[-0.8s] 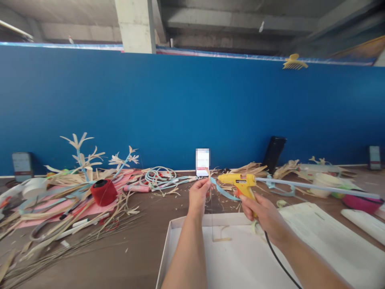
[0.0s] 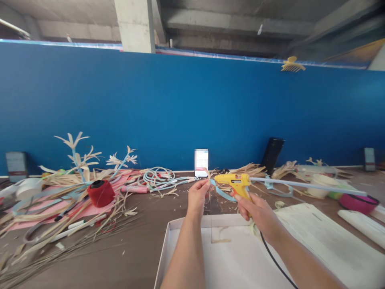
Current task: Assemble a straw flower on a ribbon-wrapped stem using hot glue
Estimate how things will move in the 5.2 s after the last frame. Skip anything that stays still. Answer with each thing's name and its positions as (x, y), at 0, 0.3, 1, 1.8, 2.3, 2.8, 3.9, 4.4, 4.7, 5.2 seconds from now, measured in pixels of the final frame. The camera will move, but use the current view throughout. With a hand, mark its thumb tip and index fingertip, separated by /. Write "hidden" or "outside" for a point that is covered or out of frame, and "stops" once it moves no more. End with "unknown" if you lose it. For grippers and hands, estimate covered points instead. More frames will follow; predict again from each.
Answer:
yellow hot glue gun: (237, 182) (238, 182) (238, 182) (237, 182) (237, 183) (238, 184) (279, 185) (314, 214) stops
right hand: (237, 193)/(234, 197) (236, 193)/(236, 199) (236, 193)/(236, 201) (237, 194)/(242, 207) (236, 196)/(243, 209) (236, 197)/(243, 209) (276, 200)/(278, 203) (310, 216)/(313, 215) unknown

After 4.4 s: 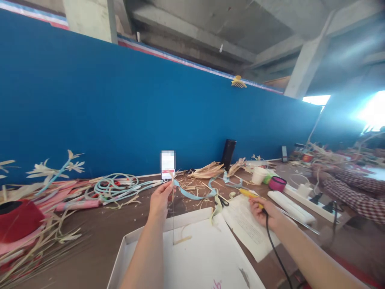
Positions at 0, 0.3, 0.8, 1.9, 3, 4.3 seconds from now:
straw flower on wire stem: (173, 180) (173, 180) (170, 177) (171, 176) (169, 173) (172, 169)
light blue ribbon: (191, 196) (191, 197) (187, 193) (194, 194) (209, 191) (213, 188)
left hand: (174, 184)/(173, 182) (174, 184)/(174, 182) (170, 181)/(171, 180) (170, 179)/(169, 178) (167, 181)/(168, 177) (171, 172)/(169, 170)

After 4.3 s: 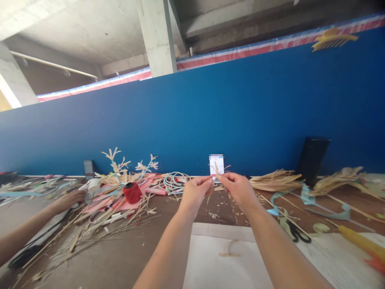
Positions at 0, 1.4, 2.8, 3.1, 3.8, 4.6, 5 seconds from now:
light blue ribbon: (273, 210) (270, 211) (268, 211) (266, 211) (265, 207) (263, 197) (263, 199)
left hand: (215, 179)/(214, 177) (214, 185)/(214, 181) (213, 184)/(214, 186) (211, 184)/(212, 187) (211, 183)/(211, 185) (207, 185)/(208, 186) (210, 183)/(210, 187)
right hand: (219, 175)/(218, 181) (216, 177)/(215, 181) (214, 180)/(214, 186) (216, 178)/(212, 184) (214, 180)/(212, 183) (213, 181)/(211, 182) (212, 179)/(211, 178)

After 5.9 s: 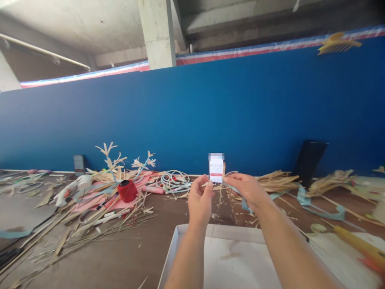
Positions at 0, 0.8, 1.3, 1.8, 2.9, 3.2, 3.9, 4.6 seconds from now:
straw flower on wire stem: (221, 181) (217, 187) (215, 187) (215, 186) (211, 185) (211, 184) (210, 186) (207, 186)
light blue ribbon: (247, 206) (242, 212) (242, 212) (241, 212) (261, 200) stops
left hand: (212, 182)/(208, 177) (219, 192)/(218, 194) (216, 190)/(216, 191) (215, 189)/(215, 192) (209, 191)/(211, 192) (208, 191)/(211, 192) (208, 193)/(211, 194) (206, 192)/(208, 194)
right hand: (224, 177)/(222, 180) (220, 188)/(221, 192) (218, 189)/(216, 187) (217, 188)/(215, 189) (213, 185)/(211, 187) (213, 185)/(211, 187) (212, 186)/(211, 187) (212, 185)/(207, 186)

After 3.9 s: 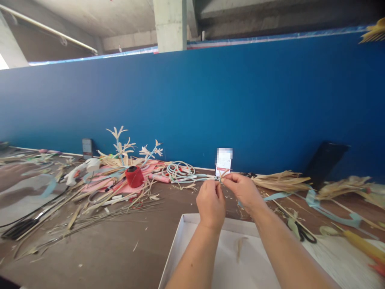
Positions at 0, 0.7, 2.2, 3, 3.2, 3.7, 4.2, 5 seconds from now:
left hand: (218, 186)/(220, 187) (215, 185)/(217, 187) (217, 177)/(219, 175) (222, 181)/(223, 185) (222, 181)/(223, 185) (221, 178)/(221, 181) (218, 177)/(218, 180) (217, 179)/(218, 181)

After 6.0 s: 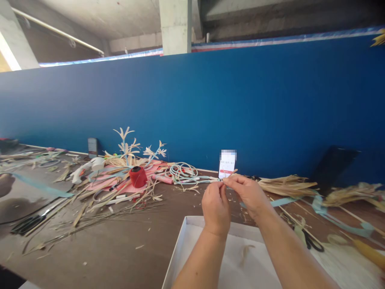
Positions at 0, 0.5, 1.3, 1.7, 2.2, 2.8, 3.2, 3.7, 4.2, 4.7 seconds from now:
straw flower on wire stem: (225, 180) (228, 178) (229, 179) (226, 179) (226, 179) (225, 180) (225, 180) (222, 180) (224, 177) (232, 176)
light blue ribbon: (280, 202) (283, 201) (285, 201) (283, 201) (282, 201) (281, 202) (280, 201) (279, 201) (281, 200) (288, 202)

